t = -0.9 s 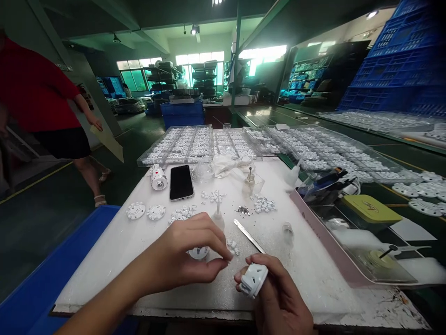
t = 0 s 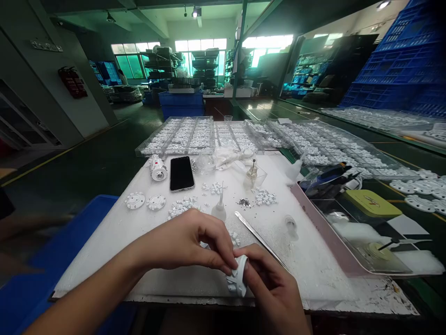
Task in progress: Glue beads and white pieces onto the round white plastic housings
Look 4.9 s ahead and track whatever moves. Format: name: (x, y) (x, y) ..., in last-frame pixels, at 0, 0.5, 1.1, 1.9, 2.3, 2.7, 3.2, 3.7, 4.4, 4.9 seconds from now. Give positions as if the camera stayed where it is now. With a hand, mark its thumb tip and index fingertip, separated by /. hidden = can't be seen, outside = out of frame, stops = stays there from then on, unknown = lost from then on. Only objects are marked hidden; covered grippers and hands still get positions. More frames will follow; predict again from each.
round white plastic housing: (238, 276) (234, 268) (238, 260) (213, 261) (215, 265) (218, 267) (218, 266) (185, 282) (151, 250) (153, 252)
translucent glue squeeze bottle: (219, 211) (219, 211) (219, 211) (219, 211) (219, 211) (219, 211) (219, 211) (219, 211) (217, 220) (210, 250)
left hand: (232, 273)/(241, 272) (231, 272)/(234, 259) (229, 270)/(244, 249) (211, 264)/(219, 236) (210, 272)/(225, 245) (213, 270)/(227, 257) (209, 271)/(222, 270) (184, 275)/(189, 267) (148, 251)/(151, 253) (149, 252)/(154, 254)
right hand: (241, 260)/(235, 253) (242, 261)/(235, 252) (247, 261)/(243, 250) (226, 276)/(219, 259) (228, 282)/(223, 266) (231, 277)/(226, 267) (229, 275)/(225, 264) (236, 246)/(236, 229) (207, 226)/(216, 209) (201, 241)/(213, 233)

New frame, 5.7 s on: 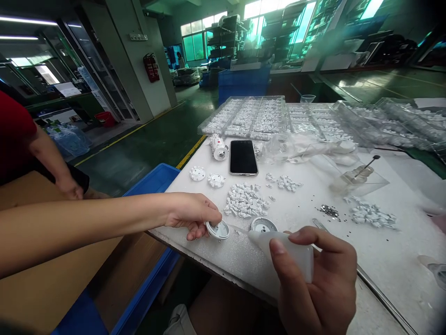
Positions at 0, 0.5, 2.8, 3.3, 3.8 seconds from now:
translucent glue squeeze bottle: (286, 253) (288, 256) (290, 218) stops
thin metal applicator pin: (367, 166) (367, 166) (367, 166) (379, 163) (277, 238)

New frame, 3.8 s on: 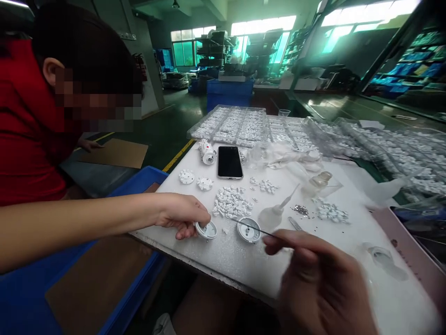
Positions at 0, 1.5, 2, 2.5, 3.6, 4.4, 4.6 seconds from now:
round white plastic housing: (206, 229) (206, 230) (206, 229) (215, 239) (278, 267) (274, 275) (274, 276)
thin metal applicator pin: (261, 232) hidden (331, 172) stops
left hand: (203, 227)/(204, 230) (208, 230)/(205, 230) (206, 230)/(207, 232) (221, 235)/(221, 232) (231, 217)/(237, 215) (283, 185)/(280, 185) (283, 191)/(278, 187)

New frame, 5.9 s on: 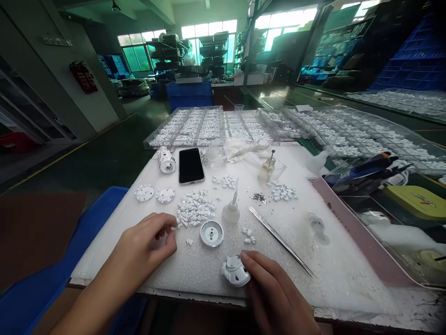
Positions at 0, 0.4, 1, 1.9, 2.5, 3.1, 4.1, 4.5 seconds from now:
round white plastic housing: (236, 271) (237, 267) (253, 286) (252, 282) (250, 281) (254, 298) (273, 299) (266, 290)
small white plastic piece: (174, 228) (226, 261) (251, 272) (254, 275) (214, 202) hidden hidden hidden
left hand: (172, 233)/(176, 230) (216, 265)/(228, 262) (241, 276)/(256, 276) (254, 276)/(264, 280) (212, 210)/(217, 194) (216, 167)/(216, 165) (260, 246)/(265, 247) (257, 262)/(262, 252)
right hand: (252, 276)/(240, 258) (258, 273)/(241, 252) (260, 268)/(245, 260) (262, 267)/(248, 258) (261, 267)/(249, 261) (268, 287)/(255, 276) (286, 283)/(272, 275) (279, 279)/(267, 268)

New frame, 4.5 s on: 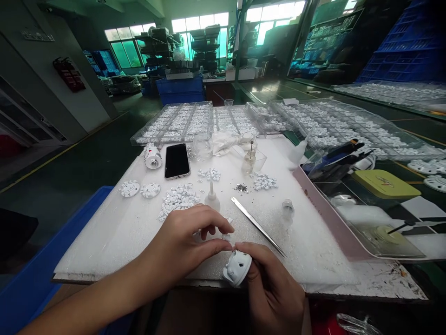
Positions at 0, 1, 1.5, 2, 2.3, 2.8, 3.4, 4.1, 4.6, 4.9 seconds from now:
round white plastic housing: (238, 268) (235, 265) (232, 261) (232, 261) (232, 260) (229, 260) (218, 256) (220, 261) (220, 262) (223, 268)
small white plastic piece: (232, 245) (236, 259) (230, 256) (188, 180) (199, 177) hidden hidden hidden hidden hidden
small white plastic piece: (172, 232) (172, 232) (172, 232) (172, 232) (172, 232) (173, 234) (207, 253) (209, 258) (189, 246) (213, 265)
left hand: (229, 243)/(233, 234) (229, 255)/(246, 262) (225, 254)/(239, 258) (184, 180)/(190, 179) (198, 179)/(200, 178) (170, 235)/(176, 232) (210, 253)/(214, 257) (211, 257)/(213, 262) (192, 251)/(190, 249) (218, 263)/(217, 269)
right hand: (250, 258)/(239, 249) (246, 253)/(235, 249) (244, 253)/(234, 247) (244, 254)/(236, 246) (245, 255)/(236, 247) (240, 254)/(230, 245) (230, 252)/(218, 241) (230, 254)/(218, 246) (232, 252)/(221, 245) (231, 254)/(219, 251)

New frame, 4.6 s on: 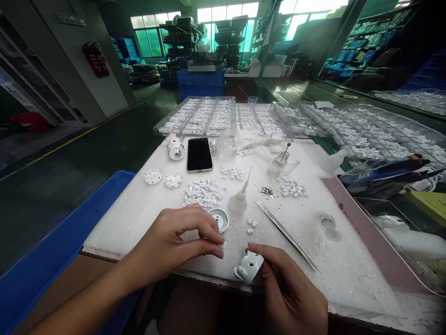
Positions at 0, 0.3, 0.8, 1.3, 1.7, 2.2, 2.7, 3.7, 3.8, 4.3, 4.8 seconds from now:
round white plastic housing: (249, 267) (253, 274) (252, 275) (260, 260) (256, 263) (212, 258) (175, 244) (179, 242) stops
translucent glue squeeze bottle: (238, 203) (238, 203) (238, 203) (238, 203) (238, 203) (238, 203) (240, 200) (254, 276) (252, 274) (250, 269) (247, 268)
small white plastic piece: (222, 247) (250, 272) hidden hidden hidden hidden hidden hidden hidden hidden hidden
left hand: (223, 252)/(223, 249) (254, 271)/(256, 277) (257, 275)/(256, 268) (260, 276)/(259, 257) (247, 266)/(260, 255) (205, 255)/(213, 245) (184, 238)/(187, 237) (184, 239)/(190, 240) stops
right hand: (261, 259)/(250, 250) (261, 261)/(250, 256) (265, 262)/(254, 255) (269, 259)/(265, 248) (263, 270)/(267, 256) (262, 263)/(261, 247) (232, 200)/(236, 198) (246, 260)/(265, 271) (246, 259)/(264, 268) (244, 262)/(262, 265) (241, 261)/(258, 266)

